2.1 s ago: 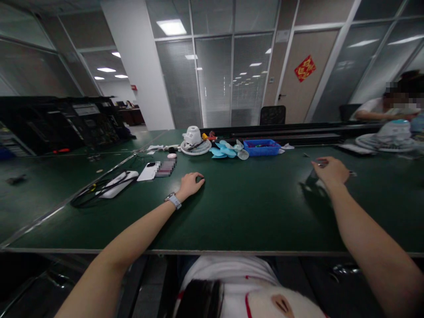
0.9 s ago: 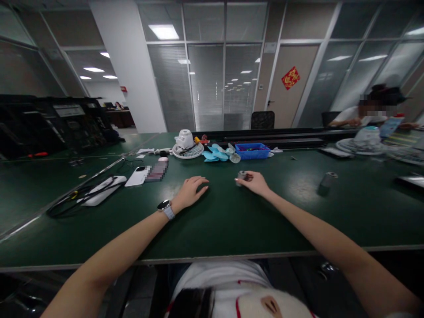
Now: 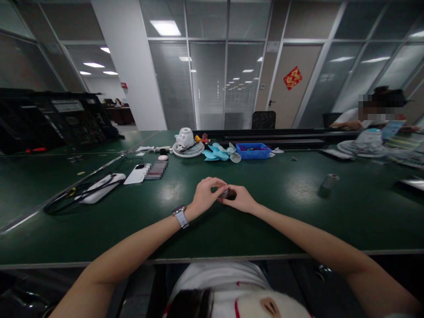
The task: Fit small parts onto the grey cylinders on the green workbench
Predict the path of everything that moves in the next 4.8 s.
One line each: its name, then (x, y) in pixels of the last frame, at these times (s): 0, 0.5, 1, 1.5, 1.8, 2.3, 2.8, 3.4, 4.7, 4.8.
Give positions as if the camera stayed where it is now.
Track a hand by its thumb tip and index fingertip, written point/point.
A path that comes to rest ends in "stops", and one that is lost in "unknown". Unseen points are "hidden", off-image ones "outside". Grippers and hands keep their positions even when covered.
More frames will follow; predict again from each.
grey metal cylinder: (224, 193) (223, 194) (223, 194) (277, 169) (300, 172) stops
small dark part: hidden hidden (215, 193) (214, 193) (214, 193) (214, 193) (215, 194) (226, 184) hidden hidden
left hand: (226, 188)/(225, 187) (221, 182)/(218, 180) (215, 191)/(214, 183) (213, 185)/(210, 181) (199, 179)/(195, 175) (200, 182)/(196, 176) (200, 184)/(197, 177) (201, 184)/(197, 177) stops
right hand: (220, 201)/(221, 195) (219, 202)/(220, 193) (219, 202)/(219, 193) (269, 168)/(275, 167) (292, 172)/(302, 173) (227, 195)/(222, 185) (219, 200)/(214, 198) (235, 184)/(227, 183) (304, 166)/(299, 164) (304, 166)/(299, 164)

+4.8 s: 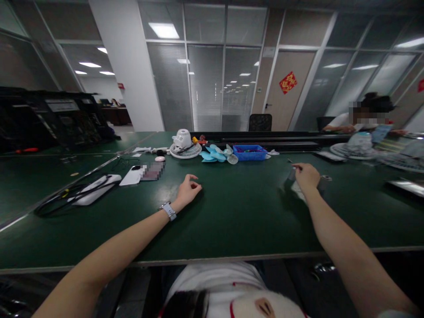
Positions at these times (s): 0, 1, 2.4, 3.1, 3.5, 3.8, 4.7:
grey metal cylinder: (293, 174) (293, 174) (294, 174) (219, 189) (216, 192) stops
left hand: (201, 186)/(197, 179) (201, 186)/(198, 180) (199, 186)/(198, 180) (213, 184)/(214, 181) (218, 186)/(219, 189) (217, 186)/(217, 189) (209, 190)/(207, 191)
right hand: (298, 167)/(293, 165) (297, 167)/(294, 166) (289, 171)/(298, 173) (214, 194)/(217, 188) (213, 198)/(214, 192) stops

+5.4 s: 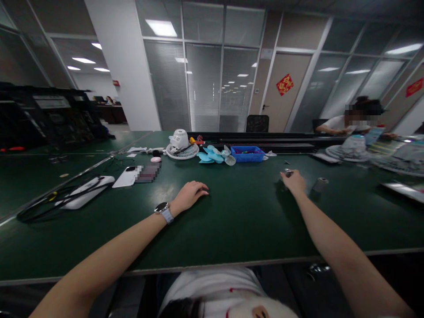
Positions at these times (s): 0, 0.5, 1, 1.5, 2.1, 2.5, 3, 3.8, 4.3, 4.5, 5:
grey metal cylinder: (286, 177) (290, 176) (290, 176) (290, 176) (290, 176) (290, 176) (290, 176) (291, 177) (291, 177) (262, 170) (218, 191)
left hand: (207, 193)/(207, 191) (191, 179)/(193, 176) (190, 179)/(190, 178) (191, 180)/(191, 179) (193, 180)/(191, 179) (193, 180)/(192, 179) (194, 181)/(192, 180) (193, 183)/(193, 180) (195, 185)/(193, 181) (195, 185)/(192, 183) (216, 189)/(217, 185)
right hand: (281, 173)/(290, 173) (249, 175)/(250, 166) (208, 200)/(201, 198) (288, 163)/(284, 159) (295, 168)/(292, 165) (294, 167)/(290, 167) (293, 168)/(291, 166) (284, 174)/(292, 172) (283, 173)/(291, 173) (256, 172)/(261, 169) (214, 199)/(214, 189)

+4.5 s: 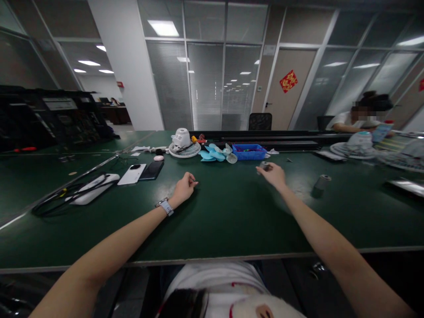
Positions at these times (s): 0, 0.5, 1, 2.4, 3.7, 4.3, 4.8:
grey metal cylinder: (264, 168) (220, 188) (218, 191) (289, 173) stops
left hand: (197, 182)/(195, 180) (217, 186)/(219, 182) (217, 184)/(219, 186) (194, 176)/(192, 177) stops
right hand: (258, 169)/(263, 167) (215, 196)/(216, 187) (214, 198)/(215, 189) (282, 171)/(293, 166) (294, 168)/(290, 161) (293, 167)/(289, 162) (290, 168)/(288, 164)

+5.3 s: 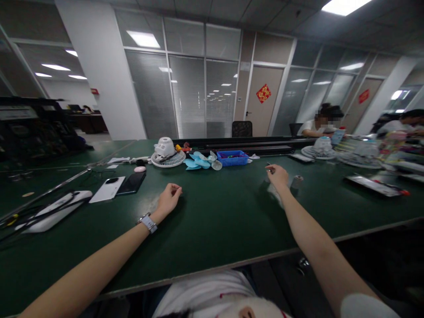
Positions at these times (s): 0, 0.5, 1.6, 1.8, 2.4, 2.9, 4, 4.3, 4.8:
grey metal cylinder: (269, 175) (269, 175) (270, 175) (268, 176) (207, 196) (203, 200) (269, 177) stops
left hand: (181, 188)/(179, 189) (181, 189)/(179, 189) (181, 189)/(179, 189) (182, 189)/(180, 189) (200, 197)/(201, 189) (202, 192)/(203, 192) (193, 193)/(194, 192) (183, 185)/(185, 187) (183, 186)/(186, 189)
right hand: (269, 171)/(266, 168) (269, 171)/(267, 170) (265, 172)/(273, 168) (263, 176)/(271, 171) (203, 204)/(205, 185) (200, 211)/(200, 190) (266, 176)/(272, 171) (233, 179)/(233, 171) (204, 204)/(196, 205)

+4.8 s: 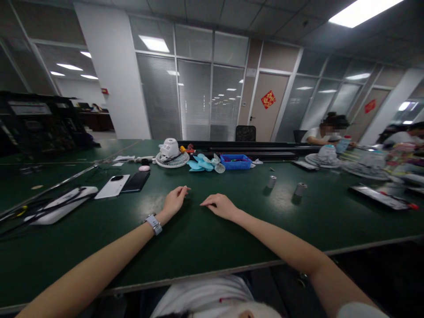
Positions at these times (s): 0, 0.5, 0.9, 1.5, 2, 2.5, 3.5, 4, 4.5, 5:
grey metal cylinder: (272, 182) (272, 182) (272, 182) (272, 182) (272, 182) (272, 182) (233, 182) (207, 197) stops
left hand: (187, 186)/(189, 190) (187, 188)/(189, 191) (188, 188)/(189, 191) (188, 189)/(189, 192) (188, 190)/(188, 192) (188, 189)/(188, 192) (194, 192)/(193, 192) (206, 194)/(209, 194) (206, 188)/(207, 189) (200, 200)/(201, 202)
right hand: (206, 206)/(198, 207) (275, 174)/(268, 171) (274, 175)/(268, 173) (271, 176)/(269, 174) (271, 178)/(270, 173) (271, 180)/(270, 174) (233, 182)/(238, 172) (204, 202)/(206, 187) (204, 203)/(205, 188) (208, 198)/(210, 183)

